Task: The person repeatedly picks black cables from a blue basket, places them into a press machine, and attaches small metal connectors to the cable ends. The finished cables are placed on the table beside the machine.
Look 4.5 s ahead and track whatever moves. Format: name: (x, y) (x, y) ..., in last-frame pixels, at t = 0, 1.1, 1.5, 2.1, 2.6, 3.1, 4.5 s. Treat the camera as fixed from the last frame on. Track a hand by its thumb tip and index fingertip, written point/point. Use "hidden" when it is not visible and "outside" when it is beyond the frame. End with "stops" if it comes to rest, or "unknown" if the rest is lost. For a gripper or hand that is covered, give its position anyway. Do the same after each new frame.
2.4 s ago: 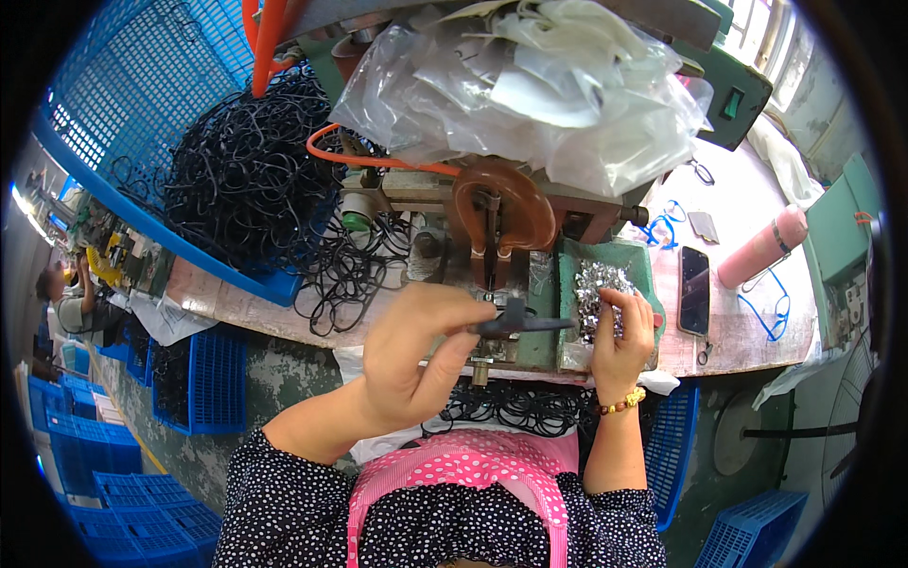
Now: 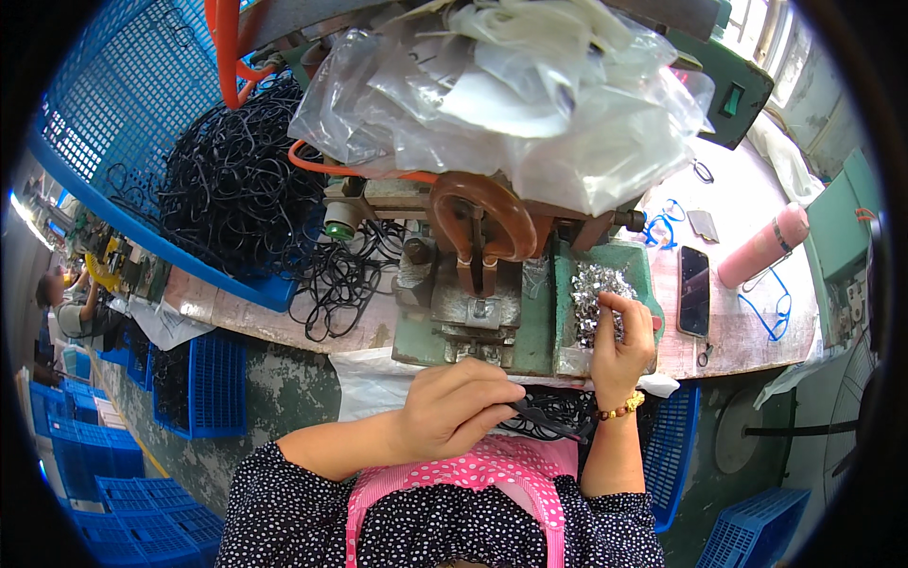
black eyeglass frame: (536, 416) (536, 412) (537, 413) (432, 341) (373, 312) (373, 282) (456, 377)
left hand: (509, 409)/(517, 390) (522, 416)/(525, 403) (521, 417)/(524, 403) (396, 354)/(413, 332) (345, 326)/(369, 305) (331, 289)/(360, 268) (444, 381)/(450, 351)

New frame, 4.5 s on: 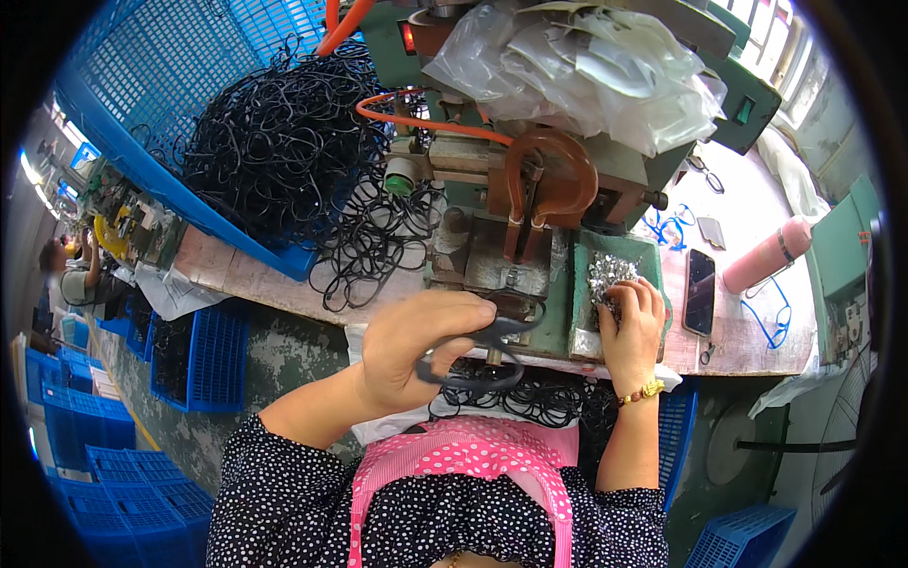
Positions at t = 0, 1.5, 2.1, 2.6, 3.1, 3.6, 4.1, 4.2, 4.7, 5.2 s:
black eyeglass frame: hidden hidden (325, 189) (384, 310) (373, 292) (443, 334) (458, 345) (461, 347) (464, 355) (471, 362)
left hand: (477, 342)/(486, 312) (377, 203)/(384, 195) (312, 175)/(315, 162) (386, 323)/(380, 310) (369, 296)/(369, 288) (417, 345)/(433, 331) (441, 353)/(450, 343) (446, 358)/(452, 347) (456, 370)/(457, 357) (465, 381)/(470, 363)
right hand: (610, 306)/(614, 294) (624, 290)/(619, 283) (625, 292)/(621, 283) stops

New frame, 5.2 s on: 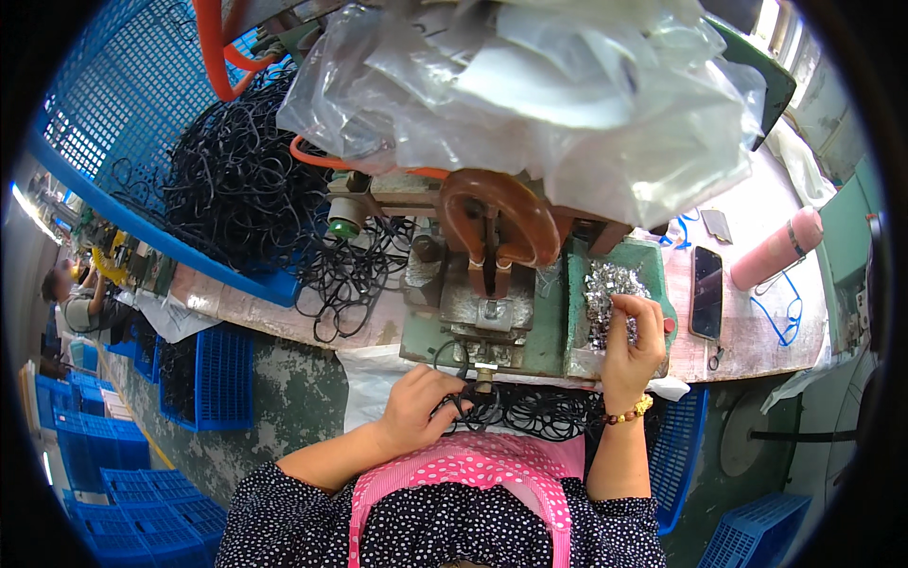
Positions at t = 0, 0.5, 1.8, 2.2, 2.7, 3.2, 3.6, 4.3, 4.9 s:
black eyeglass frame: (463, 385) (400, 342) (379, 213) (379, 210) (504, 290) (528, 316) (493, 289) (484, 287) (505, 352)
left hand: (458, 404)/(462, 387) (387, 361)/(387, 343) (333, 249)/(346, 221) (335, 247)/(349, 218) (460, 320)/(473, 304) (487, 324)/(495, 309) (469, 317)/(477, 297) (458, 310)/(472, 289) (486, 365)/(496, 333)
right hand: (620, 310)/(618, 300) (628, 310)/(627, 298) (485, 303)/(527, 241) (491, 303)/(530, 249) (548, 295)/(566, 257) (549, 305)/(558, 273) (546, 306)/(554, 278) (548, 316)/(557, 291) (518, 333)/(523, 313)

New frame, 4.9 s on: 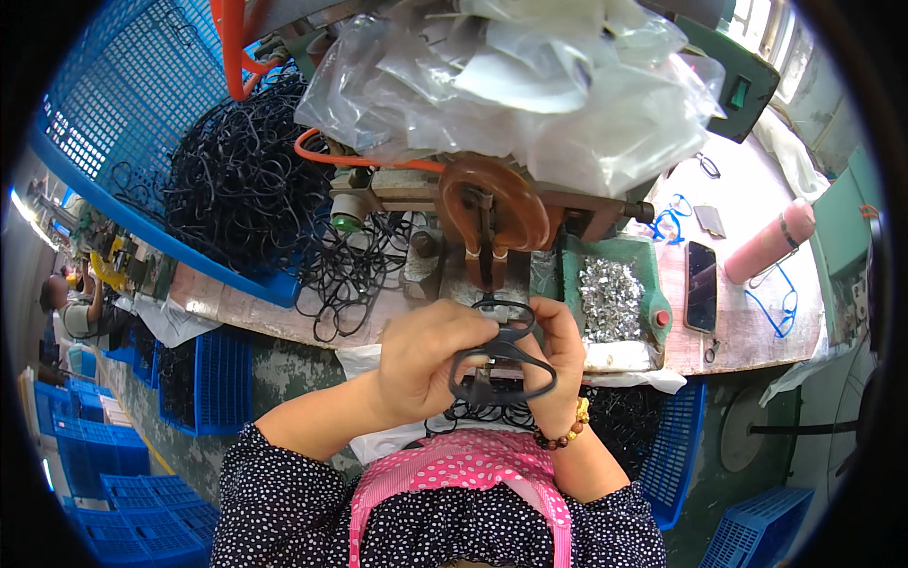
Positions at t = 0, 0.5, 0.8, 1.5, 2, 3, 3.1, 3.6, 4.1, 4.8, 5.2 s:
black eyeglass frame: (502, 348) (415, 339) (373, 289) (491, 310) (516, 304) (533, 295) (537, 294) (542, 287) (542, 287) hidden hidden
left hand: (484, 356)/(493, 324) (409, 334)/(415, 304) (351, 304)/(365, 279) (443, 329)/(449, 307) (481, 322)/(486, 300) (489, 323)/(488, 302) (488, 324)/(487, 299) (354, 279)/(348, 254) (369, 269)/(363, 251) (382, 301)/(386, 284) (390, 307)/(386, 284)
right hand: (515, 328)/(519, 308) (545, 328)/(552, 308) (537, 327)/(546, 295) (534, 312)/(540, 269) (586, 310)/(592, 280) (593, 306)/(600, 299) (592, 307)/(598, 302) (614, 306)/(618, 306) (613, 308)/(616, 303) stops

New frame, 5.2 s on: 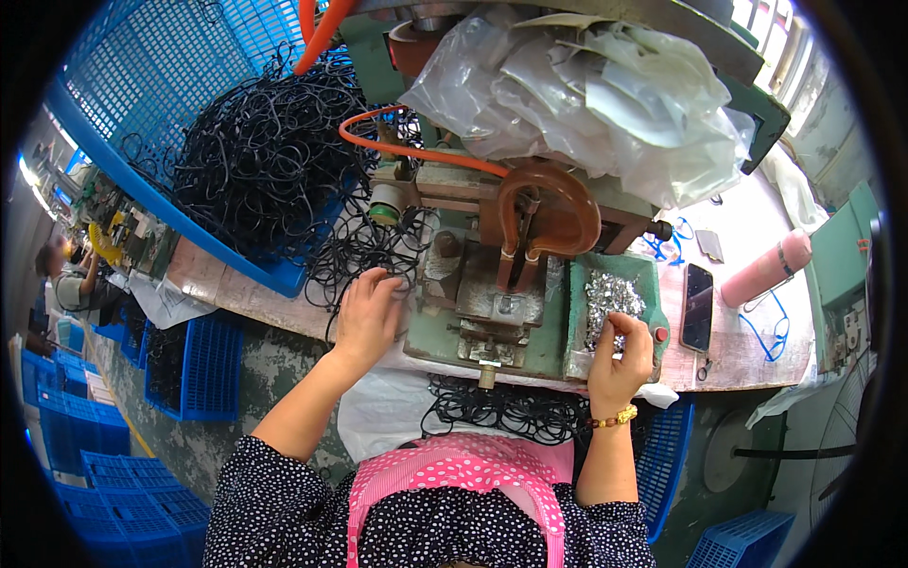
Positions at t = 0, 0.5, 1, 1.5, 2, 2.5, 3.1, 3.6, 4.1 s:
left hand: (395, 305)/(394, 282) (394, 314)/(400, 293) (393, 314)/(398, 293) (391, 314)/(396, 292) (391, 315)/(396, 293) (389, 317)/(395, 294) (386, 320)/(394, 295) (383, 307)/(390, 290) (358, 297)/(368, 280)

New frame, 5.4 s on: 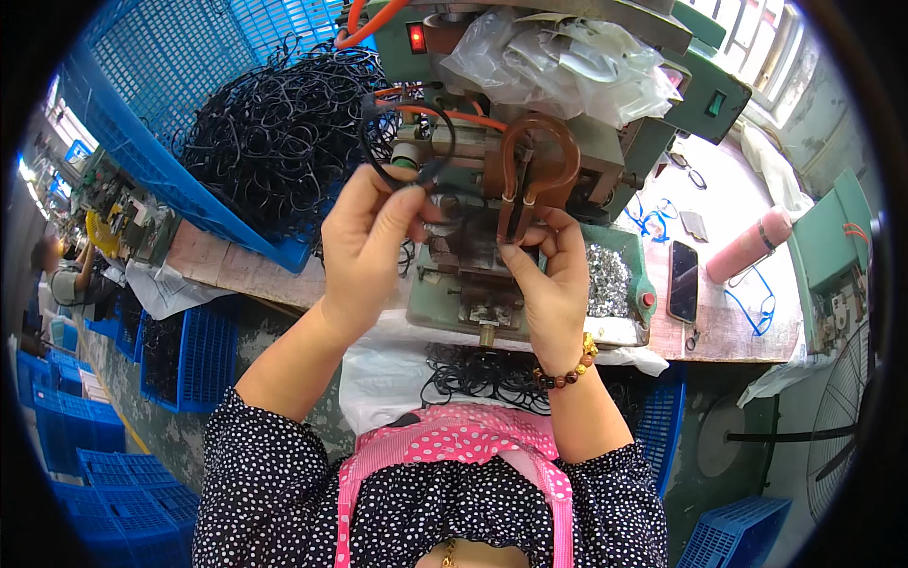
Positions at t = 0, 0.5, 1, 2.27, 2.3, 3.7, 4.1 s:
black eyeglass frame: (424, 179) (518, 237) (514, 251) (567, 248) (567, 248) hidden hidden
black eyeglass frame: hidden hidden hidden hidden hidden (453, 218) (536, 241)
left hand: (415, 196)/(421, 184) (496, 252)/(494, 238) (496, 265)/(495, 248) (315, 243)/(309, 236) (310, 240)/(304, 233) (431, 237)/(439, 219) (506, 260)/(504, 243)
right hand: (506, 252)/(533, 207) (605, 265)/(616, 240) (593, 315)/(605, 295) (608, 286)/(607, 279) (608, 287)/(607, 280) (507, 255)/(533, 212) (594, 265)/(605, 237)

